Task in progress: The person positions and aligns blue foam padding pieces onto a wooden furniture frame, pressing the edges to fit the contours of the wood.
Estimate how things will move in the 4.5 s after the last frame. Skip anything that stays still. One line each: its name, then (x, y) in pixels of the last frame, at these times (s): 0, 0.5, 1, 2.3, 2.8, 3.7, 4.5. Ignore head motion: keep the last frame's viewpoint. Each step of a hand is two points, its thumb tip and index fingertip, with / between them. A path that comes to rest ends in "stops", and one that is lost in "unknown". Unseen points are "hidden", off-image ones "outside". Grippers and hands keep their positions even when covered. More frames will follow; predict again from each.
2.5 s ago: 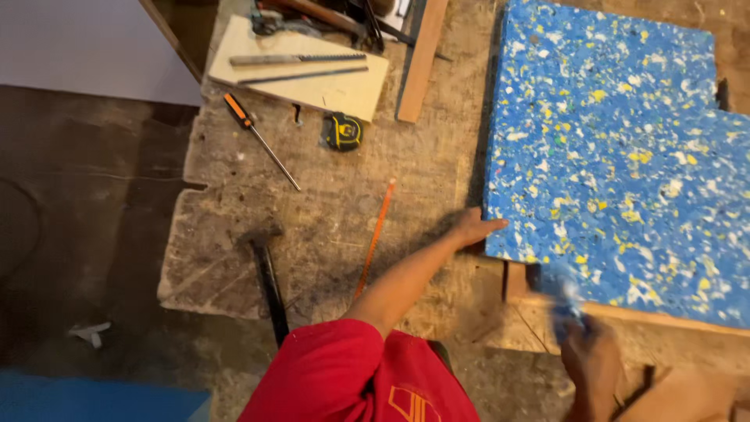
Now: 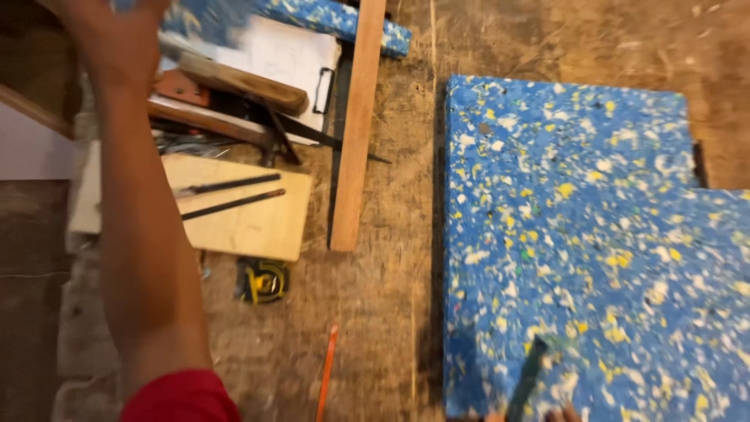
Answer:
small narrow blue speckled block: hidden (483, 356) outside outside outside outside outside

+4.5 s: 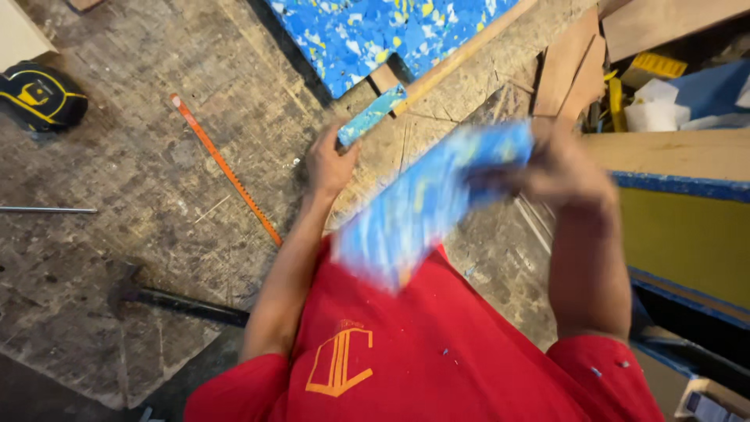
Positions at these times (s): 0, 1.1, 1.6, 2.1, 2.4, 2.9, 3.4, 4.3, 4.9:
wide blue speckled offcut slab: (428, 202) (546, 32) (415, 192) (498, 86) (521, 57) (422, 146) (414, 121) (533, 51) (476, 66)
left hand: (366, 150)/(346, 117) (364, 135)/(345, 122) (364, 128)/(344, 120) (359, 119)/(342, 114) (357, 121)/(342, 114) (358, 120)/(341, 119) (354, 123)/(339, 121) (360, 120)/(342, 120) (356, 115)/(335, 113)
right hand: (491, 169)/(477, 156) (498, 87)/(508, 55) (469, 156)/(475, 147) (497, 111)/(498, 80) (498, 120)/(504, 75) (487, 154)/(480, 133) (477, 146)/(477, 136) (504, 100)/(513, 64) (486, 107)/(492, 93)

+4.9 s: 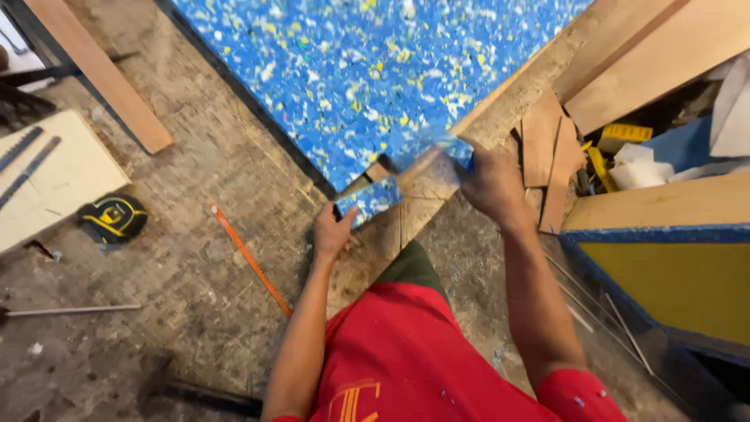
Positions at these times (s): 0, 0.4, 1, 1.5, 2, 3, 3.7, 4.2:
wide blue speckled offcut slab: (438, 158) (450, 155) (478, 140) (413, 268) (467, 143) (415, 168) (370, 235) (428, 143)
left hand: (354, 205)/(338, 205) (358, 215)/(349, 217) (358, 209)/(348, 212) (357, 218)/(341, 211) (358, 227)/(350, 216) stops
right hand: (452, 187)/(456, 176) (455, 194)/(450, 167) (453, 183)/(454, 159) (450, 230)/(449, 226) (462, 187)/(451, 160) (442, 202)/(432, 175) (430, 214)/(413, 202) (447, 178)/(445, 168)

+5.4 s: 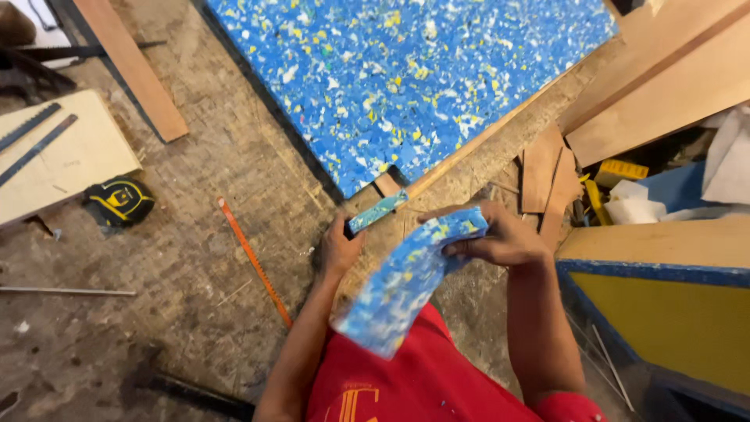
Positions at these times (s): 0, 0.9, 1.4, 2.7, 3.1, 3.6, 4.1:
wide blue speckled offcut slab: (407, 273) (429, 201) (436, 202) (431, 247) (458, 174) (417, 279) (484, 174)
right hand: (458, 239)/(447, 230) (474, 230)/(475, 225) (482, 232)/(474, 207) (484, 240)/(474, 224) (474, 207)/(475, 188) (481, 242)/(467, 226) (473, 207)/(479, 187)

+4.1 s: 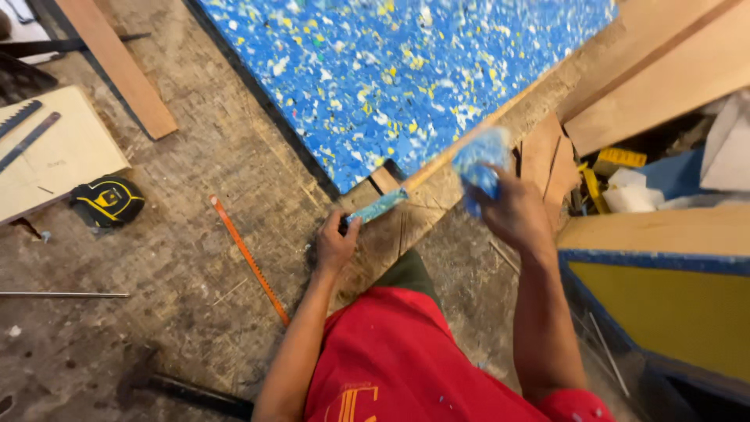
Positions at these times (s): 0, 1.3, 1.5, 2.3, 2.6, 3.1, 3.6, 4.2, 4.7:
small narrow blue speckled block: (377, 207) (378, 210) (370, 216) (367, 214) (373, 208) (367, 214) (371, 209) (376, 203) (359, 214)
wide blue speckled offcut slab: (480, 164) (463, 172) (414, 225) (420, 200) (432, 194) (414, 198) (395, 214) (438, 182) (407, 228)
left hand: (359, 219)/(353, 220) (358, 221)/(352, 218) (364, 222)/(354, 218) (364, 229)/(352, 217) (366, 228)/(353, 216) (366, 230)/(352, 216) (364, 230)/(351, 218) (364, 226)/(353, 218) (355, 228)/(335, 217)
right hand: (470, 198)/(475, 177) (466, 206)/(458, 184) (467, 229)/(455, 208) (456, 227)/(454, 214) (450, 226)/(448, 207) (465, 227)/(450, 202) (451, 230)/(440, 210) (451, 208)/(446, 185) (460, 232)/(449, 217)

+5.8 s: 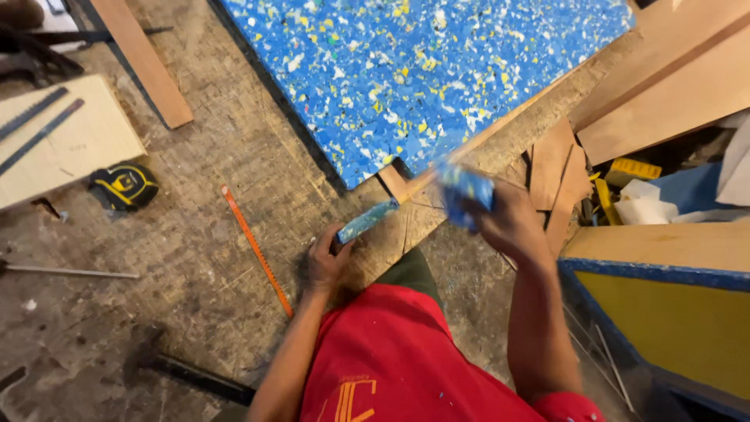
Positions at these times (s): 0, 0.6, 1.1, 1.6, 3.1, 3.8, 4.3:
wide blue speckled offcut slab: (463, 192) (474, 172) (411, 272) (446, 188) (457, 162) (465, 179) (416, 227)
right hand: (470, 217)/(463, 189) (457, 202)/(456, 185) (457, 237)/(456, 239) (456, 210)/(454, 190) (463, 198)/(463, 181) (467, 201)/(466, 181) (464, 225)/(455, 209)

